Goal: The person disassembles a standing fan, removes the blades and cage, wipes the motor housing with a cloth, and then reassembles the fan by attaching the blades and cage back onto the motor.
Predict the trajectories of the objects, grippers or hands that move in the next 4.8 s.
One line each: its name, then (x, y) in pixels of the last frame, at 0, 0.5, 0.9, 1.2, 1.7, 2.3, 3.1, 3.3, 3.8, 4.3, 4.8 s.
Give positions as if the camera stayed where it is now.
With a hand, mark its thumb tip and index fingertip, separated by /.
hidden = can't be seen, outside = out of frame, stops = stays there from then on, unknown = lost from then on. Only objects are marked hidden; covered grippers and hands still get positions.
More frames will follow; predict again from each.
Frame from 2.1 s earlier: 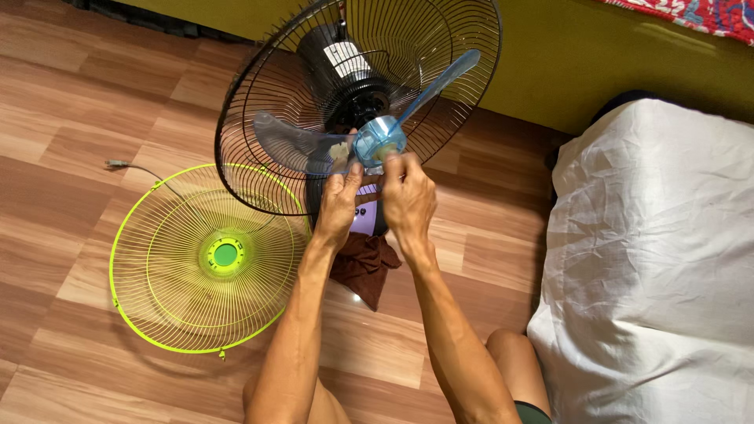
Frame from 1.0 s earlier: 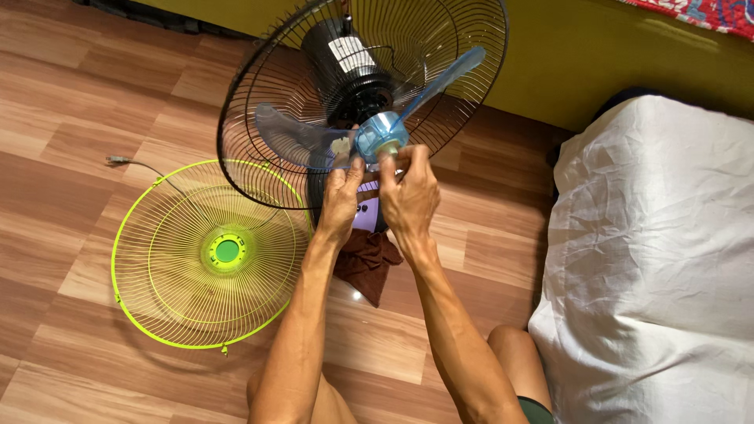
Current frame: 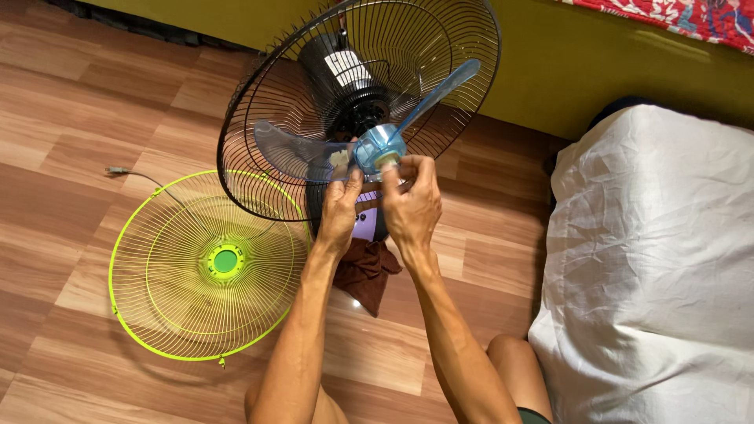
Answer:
translucent blue fan blade: (379, 146) (379, 146) (378, 144) (380, 146) (379, 167) (331, 236) (192, 264) (180, 266) (191, 262) stops
small pale blade cap: (388, 163) (385, 162) (381, 162) (385, 163) (410, 199) (331, 319) (229, 239) (234, 240) hidden hidden hidden
black plastic lock nut: hidden hidden hidden hidden (352, 139) (352, 139) (352, 139) (352, 139) (352, 139) (352, 139) (328, 132)
left hand: (358, 169)/(357, 141) (373, 180)/(355, 139) (380, 184)/(354, 135) (379, 183)/(358, 137) (380, 186)/(365, 152) (320, 246)/(303, 225) (181, 285)/(163, 290) (197, 275)/(178, 275) (277, 255)/(256, 253) (263, 212)/(216, 200) (239, 197)/(212, 167)
right hand: (393, 161)/(404, 169) (392, 163)/(396, 174) (393, 164)/(386, 182) (394, 165)/(389, 182) (427, 202)/(409, 203) (395, 234)/(372, 236) (267, 222)/(259, 230) (264, 234)/(258, 240) (330, 249)/(326, 248) (375, 198)/(364, 202) (364, 119)/(344, 154)

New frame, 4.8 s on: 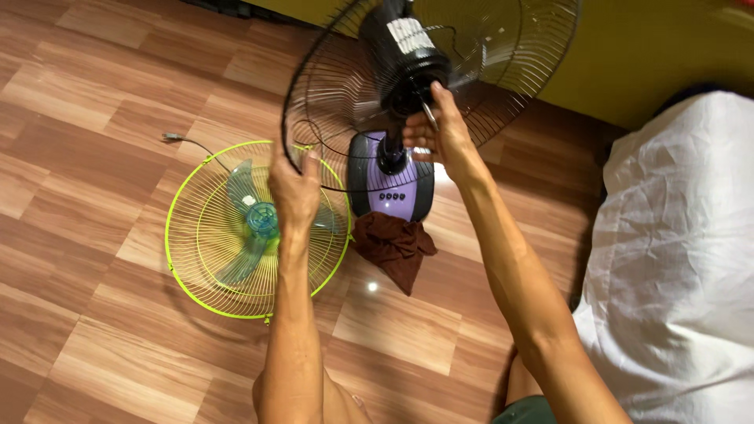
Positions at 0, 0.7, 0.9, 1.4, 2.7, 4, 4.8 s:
black plastic lock nut: (419, 91) (421, 90) (426, 93) (423, 82) (430, 79) (431, 85) (438, 74)
left hand: (311, 158)/(287, 128) (316, 153)/(313, 137) (315, 155)/(304, 127) (307, 163)/(313, 160) (311, 160)/(313, 149) (323, 144)/(323, 153) (321, 137)/(322, 147)
right hand: (440, 85)/(409, 123) (440, 80)/(416, 109) (441, 81)/(415, 109) (440, 73)/(400, 112) (411, 94)/(420, 113) (448, 81)/(431, 97) (420, 103)/(427, 90)

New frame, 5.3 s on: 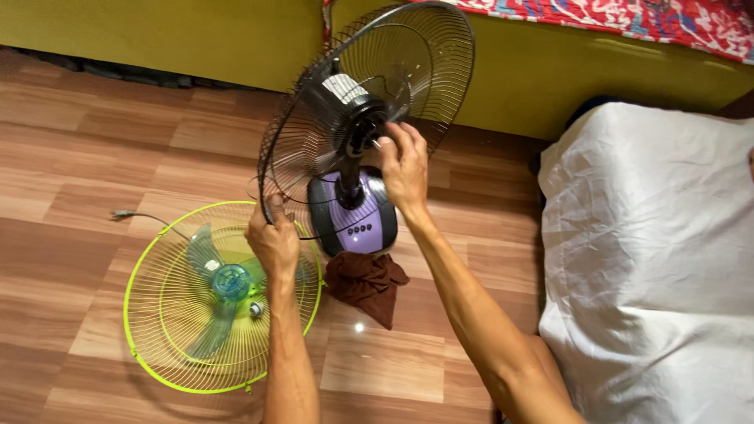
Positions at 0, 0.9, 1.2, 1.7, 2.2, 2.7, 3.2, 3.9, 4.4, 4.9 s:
black plastic lock nut: (370, 133) (352, 134) (356, 140) (359, 133) (364, 125) (373, 122) (382, 127) (362, 132) (354, 137) (358, 126)
left hand: (275, 198)/(282, 204) (271, 194)/(281, 203) (272, 197)/(280, 207) (273, 196)/(279, 212) (267, 196)/(274, 229) (264, 194)/(270, 200) (282, 193)/(287, 205) (273, 197)/(281, 205) (278, 197)/(282, 198) (280, 202)/(286, 207)
right hand: (383, 135)/(389, 121) (379, 141)/(369, 139) (403, 140)/(392, 135) (374, 137)/(381, 123) (379, 143)/(382, 124) (369, 148)/(362, 141) (389, 147)/(400, 126) (375, 143)/(384, 124) (348, 155)/(348, 150) (363, 145)/(368, 127)

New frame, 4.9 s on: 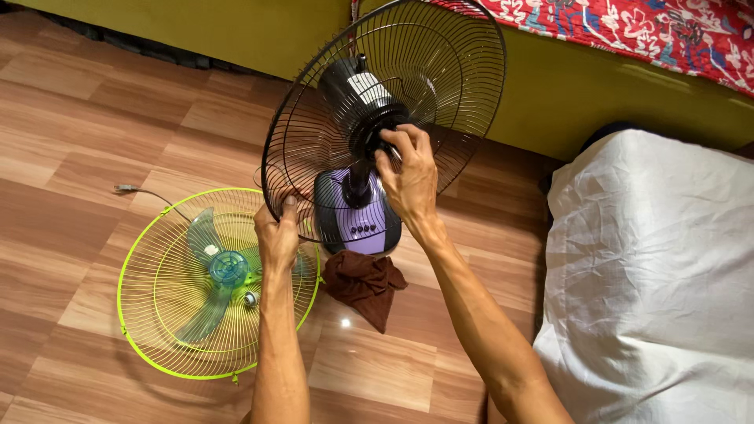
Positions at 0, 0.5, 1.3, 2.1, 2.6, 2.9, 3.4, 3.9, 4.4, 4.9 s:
translucent blue fan blade: (229, 269) (229, 269) (229, 269) (229, 269) (229, 269) (238, 264) (282, 225) (278, 178) (163, 202) (186, 209)
black wire fan cage: (384, 124) (404, 141) (333, 215) (55, 273) (87, 251) (73, 254) (27, 270) (27, 257) (173, 204) (113, 214)
black plastic lock nut: (385, 139) (401, 174) (340, 325) (290, 270) (247, 303) stops
left hand: (290, 204)/(296, 209) (308, 214)/(305, 204) (220, 288)/(236, 274) (111, 333)/(95, 337) (124, 318)/(123, 313) (121, 319)/(116, 319) (101, 340)/(62, 351) (121, 335)/(87, 337) (188, 301)/(186, 273) (159, 305)/(158, 290)
right hand: (379, 154)/(385, 136) (395, 163)/(411, 157) (351, 236)/(348, 221) (312, 254)/(316, 249) (300, 254)/(309, 234) (305, 241)/(308, 249) (358, 221)/(352, 227) (353, 197)/(344, 201) (260, 200)/(252, 203) (291, 252)/(285, 246)

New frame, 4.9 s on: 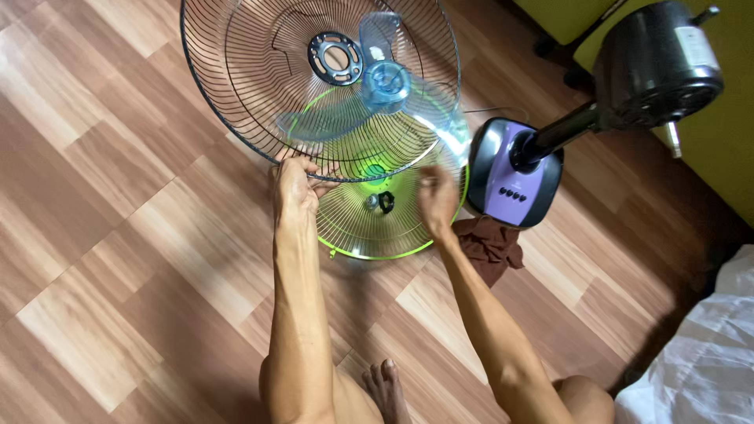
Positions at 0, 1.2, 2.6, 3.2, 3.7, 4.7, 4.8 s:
translucent blue fan blade: (385, 86) (442, 93) (365, 90) (370, 161) stops
small pale blade cap: (373, 203) (382, 85) (288, 74) (315, 141) (309, 152) stops
black wire fan cage: (332, 58) (355, 70) (370, 96) (371, 160) stops
black plastic lock nut: (386, 201) (390, 114) (304, 141) (316, 192) (317, 200) stops
brown cloth: (488, 246) (488, 246) (488, 246) (488, 246) (481, 258) (485, 126) (490, 121)
left hand: (309, 164)/(310, 152) (329, 173)/(331, 154) (336, 194)/(344, 176) (318, 204)/(306, 198) (454, 206)/(453, 190) (516, 225)/(512, 209) (523, 217)/(518, 200)
right hand: (425, 178)/(420, 169) (421, 88)/(412, 69) (466, 141)/(477, 136) (442, 200)/(445, 193) (464, 232)/(466, 221) (455, 159)/(457, 131) (456, 152)/(458, 122)

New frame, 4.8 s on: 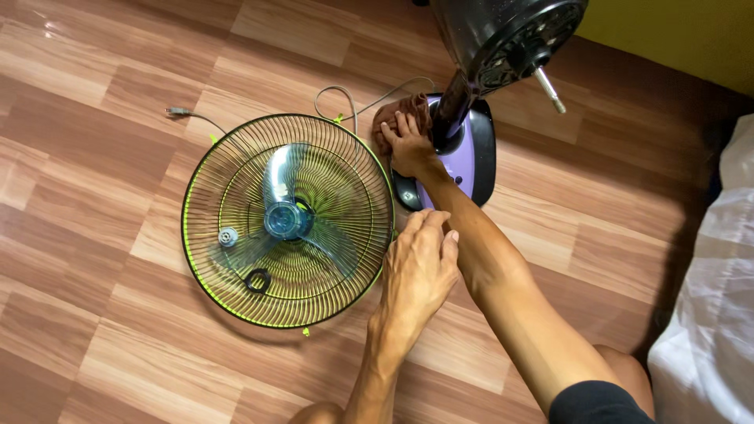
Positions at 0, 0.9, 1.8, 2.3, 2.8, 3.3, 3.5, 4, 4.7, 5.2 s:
brown cloth: (398, 120) (493, 180) (504, 260) (502, 175) (495, 203) (444, 213) (391, 157) (386, 224) (488, 232) (501, 201)
left hand: (451, 232)/(442, 211) (462, 97)/(454, 88) (477, 140)/(467, 131) (476, 145)/(467, 130) (485, 144)/(466, 117) (493, 135)/(468, 106) (497, 142)/(468, 97) (491, 138)/(467, 108) (486, 129)/(466, 116) (490, 131)/(475, 119)
right hand: (394, 152)/(382, 122) (447, 195)/(444, 172) (460, 236)/(449, 202) (473, 169)/(472, 134) (471, 192)/(469, 157) (415, 216)/(416, 188) (408, 171)/(412, 148) (402, 229)/(399, 208) (430, 224)/(418, 202) (467, 182)/(470, 161)

